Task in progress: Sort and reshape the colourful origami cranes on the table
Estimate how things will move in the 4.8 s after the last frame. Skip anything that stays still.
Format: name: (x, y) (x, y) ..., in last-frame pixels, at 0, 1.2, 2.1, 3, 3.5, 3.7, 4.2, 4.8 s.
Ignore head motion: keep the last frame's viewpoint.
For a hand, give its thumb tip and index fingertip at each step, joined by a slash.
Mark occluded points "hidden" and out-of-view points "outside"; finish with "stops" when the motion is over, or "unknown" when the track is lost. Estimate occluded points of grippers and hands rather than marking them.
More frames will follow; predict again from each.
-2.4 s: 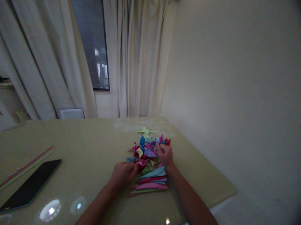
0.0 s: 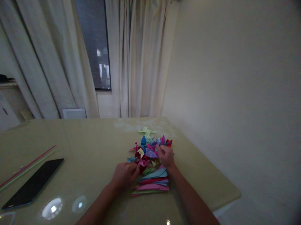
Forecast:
stack of paper planes: (153, 181) (155, 179) (143, 146) (155, 123) (152, 121) (149, 119) (158, 124) (149, 118)
left hand: (139, 165)/(135, 175) (149, 175)/(143, 172) (143, 152)/(139, 152) (151, 129)/(151, 126) (148, 125)/(147, 127) (147, 125)/(145, 126) (155, 127)/(153, 132) (146, 122)/(143, 128)
right hand: (157, 145)/(163, 155) (163, 141)/(164, 145) (167, 139)/(166, 140) (172, 137)/(171, 139) stops

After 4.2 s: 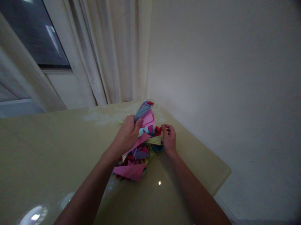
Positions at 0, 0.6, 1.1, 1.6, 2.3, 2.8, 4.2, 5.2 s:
pile of colourful origami: (137, 152) (137, 152) (137, 152) (137, 152) (137, 152) (137, 152) (138, 152) (137, 158)
stack of paper planes: (144, 112) (129, 105) (125, 103) (119, 98) (128, 102) (135, 107) hidden hidden
pink paper plane: (131, 172) (131, 172) (131, 172) (131, 172) (131, 172) (131, 172) (136, 183) (133, 190)
left hand: (140, 118)/(138, 125) (126, 112)/(122, 121) (120, 112)/(117, 116) (116, 108)/(113, 115) (124, 112)/(122, 116) (127, 115)/(127, 122) (138, 172)/(129, 146) (119, 179)/(111, 159)
right hand: (163, 125)/(162, 127) (164, 126)/(163, 127) (164, 126)/(163, 127) (163, 126)/(162, 128) (163, 126)/(162, 128) (163, 126)/(162, 127) (150, 133)/(150, 130) (153, 135)/(151, 131)

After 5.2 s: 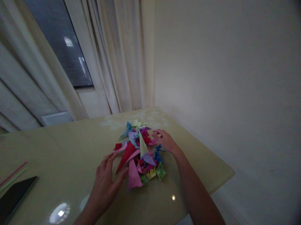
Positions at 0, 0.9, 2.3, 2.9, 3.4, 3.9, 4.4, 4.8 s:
pile of colourful origami: (139, 154) (135, 140) (125, 147) (127, 150) stops
pink paper plane: hidden (122, 134) (108, 124) (108, 123) (111, 119) (114, 122) (119, 133) (124, 150)
left hand: (124, 167)/(119, 152) (120, 144)/(118, 134) (119, 125)/(116, 118) (123, 126)/(123, 122) (118, 130)/(122, 120) (117, 131)/(111, 112) (120, 128)/(120, 119) (123, 132)/(126, 124)
right hand: (152, 134)/(152, 132) (154, 128)/(152, 128) (131, 114)/(133, 110) (132, 114)/(134, 107) (133, 114)/(133, 107) (134, 114)/(132, 107) (132, 115)/(132, 107) (132, 112)/(132, 103)

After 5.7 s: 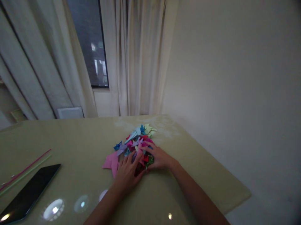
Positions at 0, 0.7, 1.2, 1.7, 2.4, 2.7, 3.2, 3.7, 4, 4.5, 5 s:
pile of colourful origami: (135, 148) (136, 149) (135, 150) (139, 155) (134, 155) (133, 154) (135, 158) (134, 157) (131, 154) (127, 155) (97, 158)
left hand: (141, 169)/(142, 152) (128, 154)/(119, 142) (119, 151)/(103, 145) (137, 169)/(129, 147) (125, 154)/(120, 146) (121, 151)/(112, 144) (123, 159)/(126, 150) (126, 157)/(128, 153) (154, 183)/(156, 174) (153, 178)/(153, 172) (129, 161)/(129, 157)
right hand: (146, 173)/(140, 148) (148, 147)/(149, 141) (155, 143)/(159, 133) (139, 138)/(142, 134) (127, 146)/(127, 140) (134, 136)/(135, 121) (135, 134)/(133, 129) (136, 131)/(134, 132) (142, 127)/(141, 126) (138, 126)/(140, 128) (139, 136)/(137, 134)

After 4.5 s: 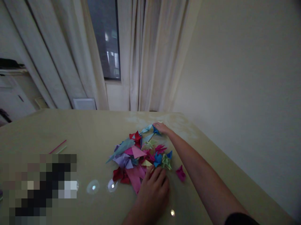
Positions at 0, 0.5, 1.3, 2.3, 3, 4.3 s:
pile of colourful origami: (140, 154) (109, 159) (109, 158) (112, 154) stops
small magenta origami piece: (181, 174) (181, 174) hidden (156, 169) (167, 151) (170, 151)
small green origami piece: hidden (164, 159) (164, 159) (164, 159) hidden (153, 163)
left hand: (170, 186)/(170, 179) (144, 164)/(143, 158) (135, 162)/(139, 148) (148, 174)/(151, 162) (138, 166)/(141, 155) (153, 167)/(150, 159)
right hand: (151, 124)/(152, 125) (155, 137)/(152, 133) (142, 168)/(138, 152) (156, 168)/(155, 165) (169, 150)/(167, 149) (156, 164)/(155, 159)

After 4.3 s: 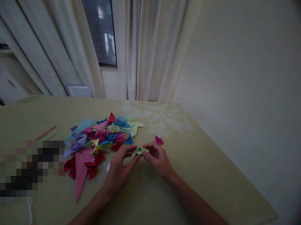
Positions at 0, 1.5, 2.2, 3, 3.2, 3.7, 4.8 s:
small green origami piece: (140, 151) (140, 149) (140, 150) (140, 153) (141, 153) (141, 154) (166, 139)
small blue origami piece: (129, 140) (129, 140) (129, 140) (129, 140) (129, 140) (129, 140) (141, 154)
left hand: (139, 155)/(137, 148) (137, 153)/(137, 147) (137, 153)/(138, 147) (137, 153)/(138, 151) (140, 155)/(139, 153) (140, 157)/(139, 153) (135, 158)/(138, 159)
right hand: (142, 152)/(143, 148) (145, 150)/(144, 146) (144, 152)/(144, 148) (144, 153)/(142, 150) (145, 151)/(143, 150) (145, 154)/(143, 149) (169, 137)/(169, 141)

